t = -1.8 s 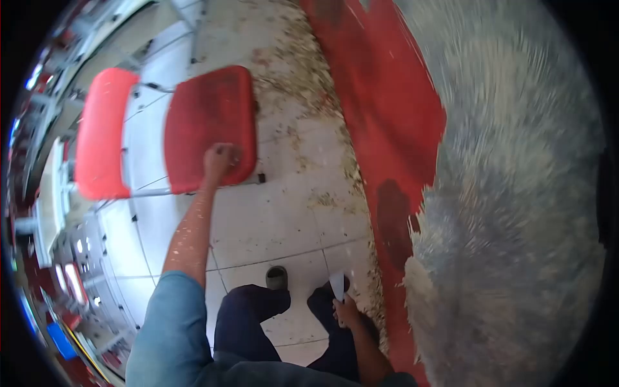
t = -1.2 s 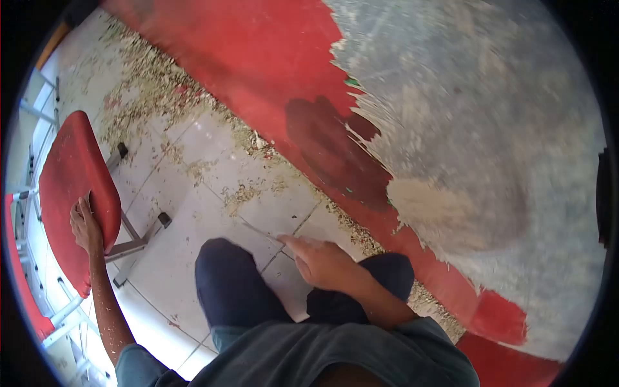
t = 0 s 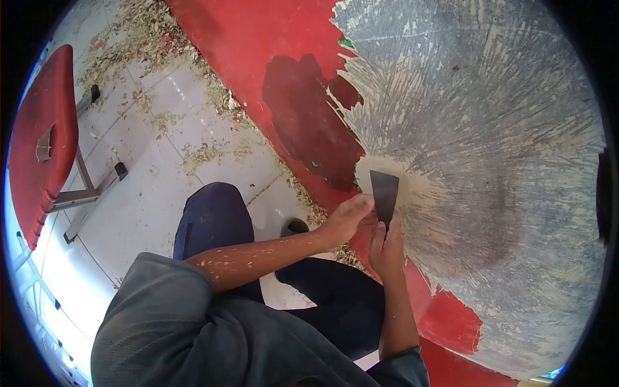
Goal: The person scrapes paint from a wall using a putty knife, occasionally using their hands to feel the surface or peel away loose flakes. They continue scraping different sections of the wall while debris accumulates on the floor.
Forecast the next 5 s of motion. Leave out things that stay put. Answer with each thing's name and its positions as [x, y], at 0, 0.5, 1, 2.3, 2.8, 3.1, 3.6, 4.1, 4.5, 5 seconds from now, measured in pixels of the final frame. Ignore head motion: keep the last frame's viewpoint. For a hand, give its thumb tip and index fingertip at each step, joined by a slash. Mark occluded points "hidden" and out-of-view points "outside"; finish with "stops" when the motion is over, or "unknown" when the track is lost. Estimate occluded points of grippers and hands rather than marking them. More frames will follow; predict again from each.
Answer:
metal putty knife: [385, 197] [379, 184] [375, 181] [374, 176] [374, 177] [376, 179] [378, 178] [377, 174] [377, 176] [368, 168]
left hand: [370, 199]/[380, 199] [370, 171]/[381, 182] [365, 165]/[379, 178] [365, 164]/[380, 178] [364, 160]/[377, 176] [367, 162]/[382, 177] [366, 162]/[380, 175] [367, 159]/[382, 173] [367, 158]/[380, 172] [359, 153]/[377, 167]
right hand: [381, 224]/[387, 212] [369, 212]/[382, 197] [366, 207]/[382, 192] [360, 205]/[381, 189] [357, 198]/[372, 185] [360, 199]/[375, 186] [367, 205]/[376, 195] [368, 203]/[380, 192] [364, 198]/[374, 186] [359, 196]/[370, 189]

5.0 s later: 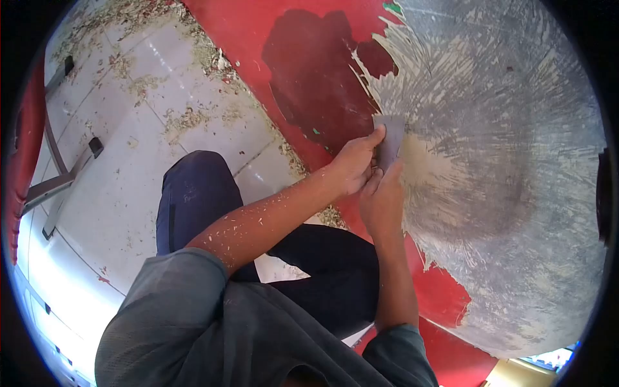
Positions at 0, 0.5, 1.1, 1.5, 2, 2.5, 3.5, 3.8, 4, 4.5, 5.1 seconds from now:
metal putty knife: [389, 143] [390, 143] [397, 146] [395, 143] [395, 141] [397, 148] [393, 127] [392, 130] [385, 120] [388, 148] [392, 222]
left hand: [380, 126]/[395, 143] [380, 125]/[392, 141] [389, 127]/[400, 144] [387, 123]/[398, 143] [386, 120]/[398, 138] [385, 118]/[399, 135] [380, 107]/[393, 124] [381, 111]/[395, 128] [377, 101]/[392, 115] [370, 124]/[381, 138] [373, 97]/[362, 91]
right hand: [380, 173]/[389, 166] [374, 166]/[383, 158] [378, 166]/[387, 160] [382, 169]/[391, 166] [375, 162]/[385, 158] [381, 170]/[391, 162] [373, 152]/[383, 146] [371, 155]/[380, 148] [371, 154]/[384, 146] [386, 179]/[384, 166] [393, 250]/[398, 242]

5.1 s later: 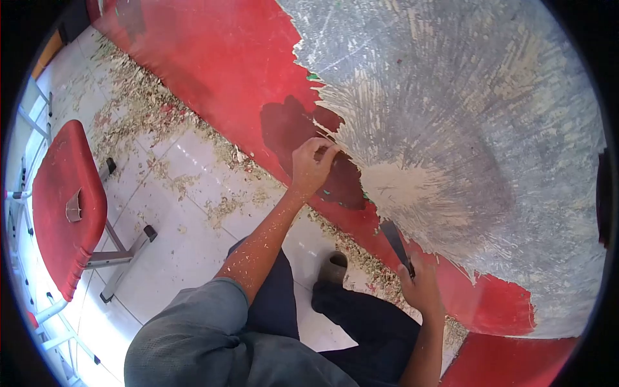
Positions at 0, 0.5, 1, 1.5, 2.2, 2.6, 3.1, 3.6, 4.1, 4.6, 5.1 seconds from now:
metal putty knife: [395, 242] [333, 246] [287, 252] [290, 221] hidden hidden hidden hidden hidden hidden hidden
left hand: [338, 148]/[330, 147] [418, 88]/[405, 68] [465, 115]/[463, 53] [466, 110]/[469, 55] [403, 197]/[390, 172] [333, 224]/[319, 209] [338, 232]/[325, 220] [341, 239]/[330, 221] [329, 237]/[321, 226] [337, 244]/[331, 233] [342, 251]/[335, 238]
right hand: [404, 267]/[407, 258] [348, 262]/[344, 249] [308, 255]/[294, 241] [302, 242]/[292, 214] [285, 211]/[278, 196] [294, 219]/[289, 209] [289, 226]/[287, 215] [303, 221]/[293, 208] [309, 225]/[300, 205] stops

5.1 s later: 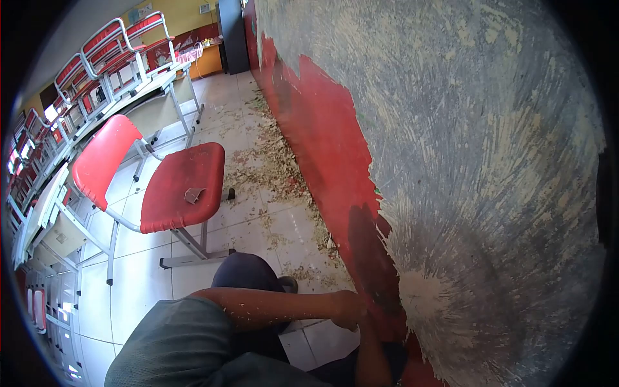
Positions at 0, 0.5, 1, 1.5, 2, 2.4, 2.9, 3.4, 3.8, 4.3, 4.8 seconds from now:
left hand: [353, 329]/[355, 319] [354, 330]/[356, 319] [353, 330]/[356, 319] [356, 326]/[356, 317] [358, 300]/[358, 288] stops

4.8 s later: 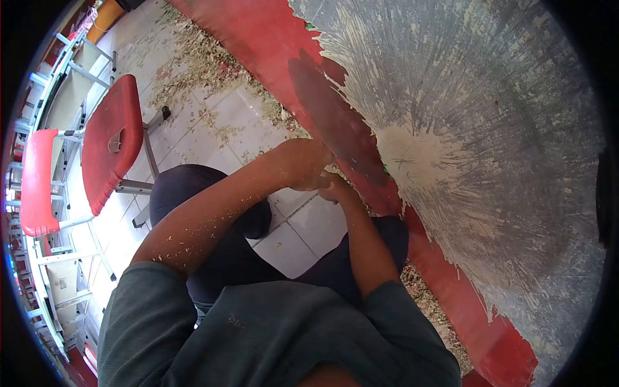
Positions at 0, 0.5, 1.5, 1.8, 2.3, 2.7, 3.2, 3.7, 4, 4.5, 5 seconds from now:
metal putty knife: hidden hidden hidden [327, 177] [315, 180] [309, 153] [373, 121] [361, 107] [362, 110] [361, 105] [360, 102]
left hand: [323, 184]/[320, 168] [323, 184]/[322, 168] [322, 175]/[315, 159] [321, 179]/[317, 161] [323, 178]/[319, 157] [297, 58]/[299, 65] [352, 114]/[364, 125] [347, 101]/[365, 109] [345, 94]/[362, 103] stops
right hand: [314, 184]/[320, 176] [317, 182]/[322, 172] [312, 176]/[310, 158] [315, 174]/[320, 164] [322, 189]/[318, 170] [321, 174]/[322, 154] [367, 152]/[382, 138] [346, 138]/[367, 124] [352, 143]/[375, 128] [344, 136]/[373, 123] [345, 136]/[371, 124]

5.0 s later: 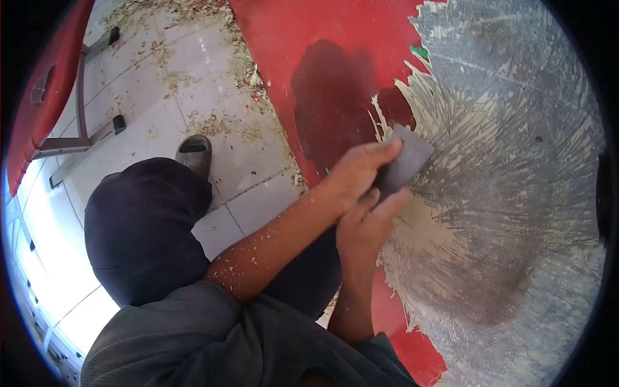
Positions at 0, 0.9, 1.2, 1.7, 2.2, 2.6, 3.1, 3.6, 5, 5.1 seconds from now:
metal putty knife: [403, 161] [390, 133] [401, 162] [428, 192] [426, 177] [425, 166] [424, 169] [429, 176] [434, 220] [426, 276]
left hand: [397, 142]/[407, 159] [379, 118]/[391, 139] [390, 140]/[396, 158] [421, 156]/[433, 176] [421, 150]/[431, 174] [419, 135]/[427, 161] [418, 143]/[427, 169] [421, 150]/[426, 176] [358, 117]/[371, 120] [379, 118]/[361, 89]
right hand: [373, 192]/[399, 184] [361, 163]/[383, 154] [377, 191]/[401, 179] [396, 208]/[428, 191] [399, 210]/[430, 192] [395, 192]/[425, 179] [393, 198]/[424, 184] [398, 208]/[430, 191] [397, 229]/[430, 221] [408, 242]/[444, 243]

